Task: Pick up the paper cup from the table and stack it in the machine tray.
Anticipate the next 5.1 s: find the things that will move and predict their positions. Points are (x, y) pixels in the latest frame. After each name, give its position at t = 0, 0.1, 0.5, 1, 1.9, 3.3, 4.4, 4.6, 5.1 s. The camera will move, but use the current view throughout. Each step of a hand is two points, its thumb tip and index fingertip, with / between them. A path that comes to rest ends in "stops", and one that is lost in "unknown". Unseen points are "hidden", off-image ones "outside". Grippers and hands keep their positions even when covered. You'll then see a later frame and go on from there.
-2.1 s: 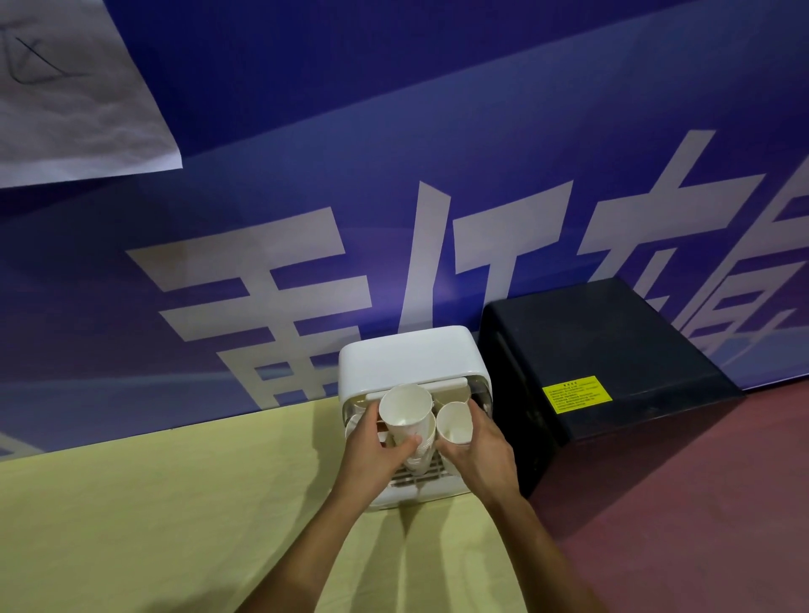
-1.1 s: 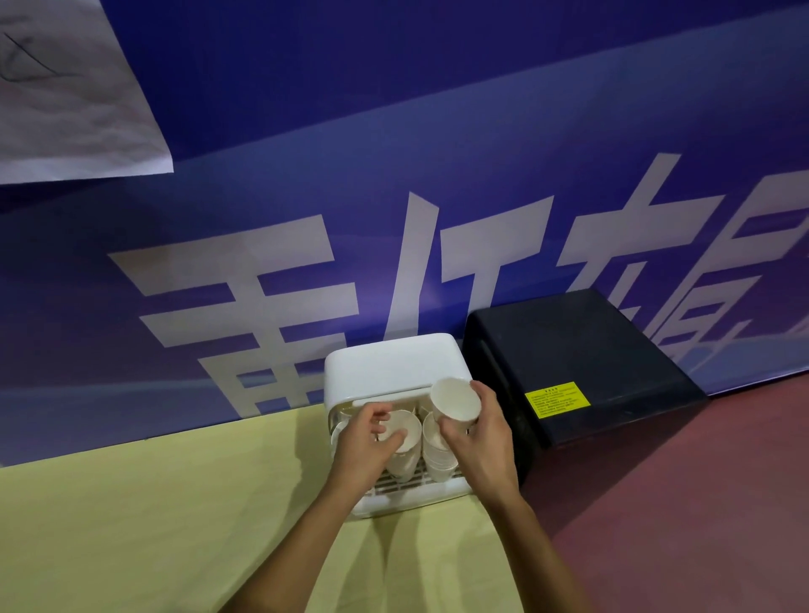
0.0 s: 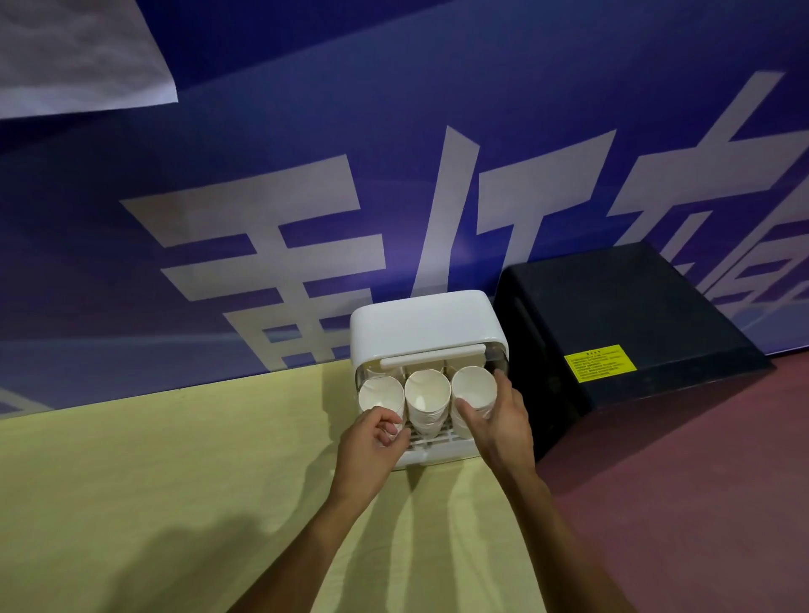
white paper cup: (473, 391) (474, 392) (480, 391) (481, 376) stops
stack of white paper cups: (469, 409) (471, 409) (475, 406) (480, 391) (482, 392) (477, 394) (483, 384) stops
clear machine lid with white handle: (432, 356) (432, 356) (432, 356) (432, 356) (432, 356) (432, 356) (432, 378) stops
left hand: (406, 434)/(400, 429) (401, 435)/(393, 431) (393, 447)/(381, 443) (394, 436)/(366, 417) (405, 429)/(371, 405) (413, 430)/(378, 401) (406, 452)/(402, 442) (413, 449)/(411, 433) (417, 438)/(417, 424)
right hand: (457, 400)/(495, 370) (458, 408)/(499, 376) (458, 424)/(490, 382) (464, 406)/(495, 380) (417, 415)/(448, 387) (464, 438)/(505, 389) (460, 427)/(449, 391) (460, 428)/(448, 390) (434, 403)/(422, 383)

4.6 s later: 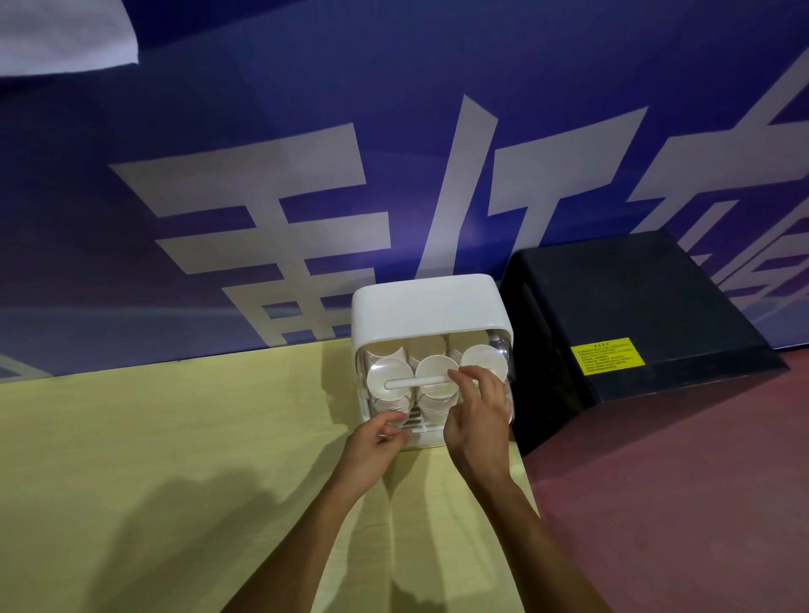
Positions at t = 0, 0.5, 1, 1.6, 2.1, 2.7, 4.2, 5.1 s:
stack of white paper cups: (436, 387) (436, 387) (435, 384) (434, 381) (435, 361) (437, 366) (438, 377) (438, 377)
left hand: (411, 434)/(410, 418) (415, 422)/(416, 408) (423, 415)/(425, 397) (440, 448)/(454, 430) (442, 420)/(443, 395) (428, 416)/(434, 407) (415, 383)/(427, 392) (416, 407)/(425, 438)
right hand: (460, 416)/(450, 377) (434, 389)/(424, 369) (430, 377)/(420, 359) (450, 402)/(431, 375) (454, 399)/(431, 373) (444, 398)/(431, 377) (470, 388)/(457, 391) (470, 402)/(456, 421)

